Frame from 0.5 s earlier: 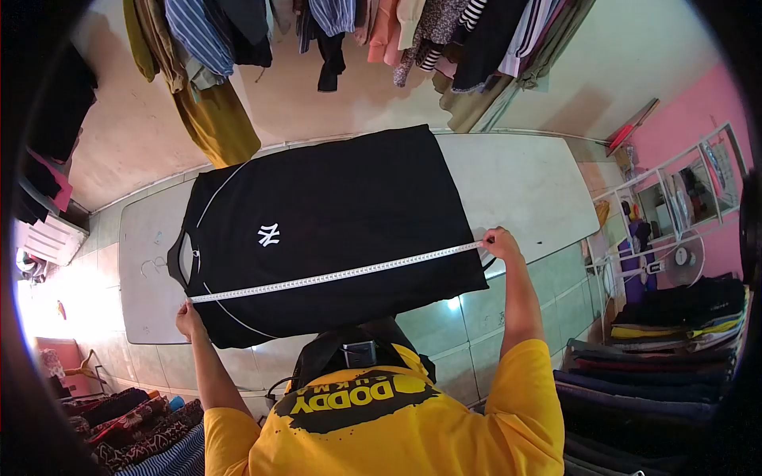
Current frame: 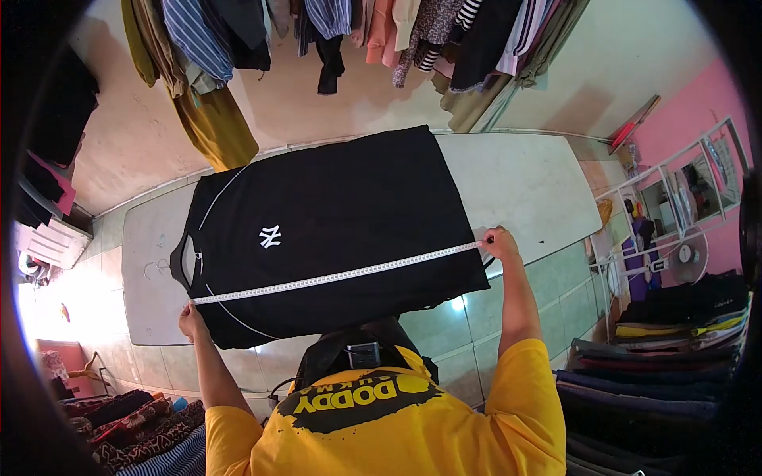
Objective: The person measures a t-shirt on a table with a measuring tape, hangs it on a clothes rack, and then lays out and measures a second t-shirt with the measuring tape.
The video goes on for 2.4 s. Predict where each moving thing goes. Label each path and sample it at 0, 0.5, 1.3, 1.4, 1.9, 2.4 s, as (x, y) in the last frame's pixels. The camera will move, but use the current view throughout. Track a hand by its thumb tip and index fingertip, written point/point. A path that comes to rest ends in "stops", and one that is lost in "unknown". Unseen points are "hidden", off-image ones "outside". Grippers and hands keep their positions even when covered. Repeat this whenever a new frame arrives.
black t-shirt with NY logo on a hanger: (335, 233) (335, 233) (331, 234) (331, 233) (309, 243) (201, 338)
retractable measuring tape with black strap: (486, 243) (485, 242) (504, 200) (539, 169) (517, 183) (452, 223)
left hand: (189, 298)/(189, 302) (191, 298)/(190, 302) (201, 300)/(195, 305) (201, 299)/(197, 307) (189, 324)/(191, 332) (148, 450)/(149, 459)

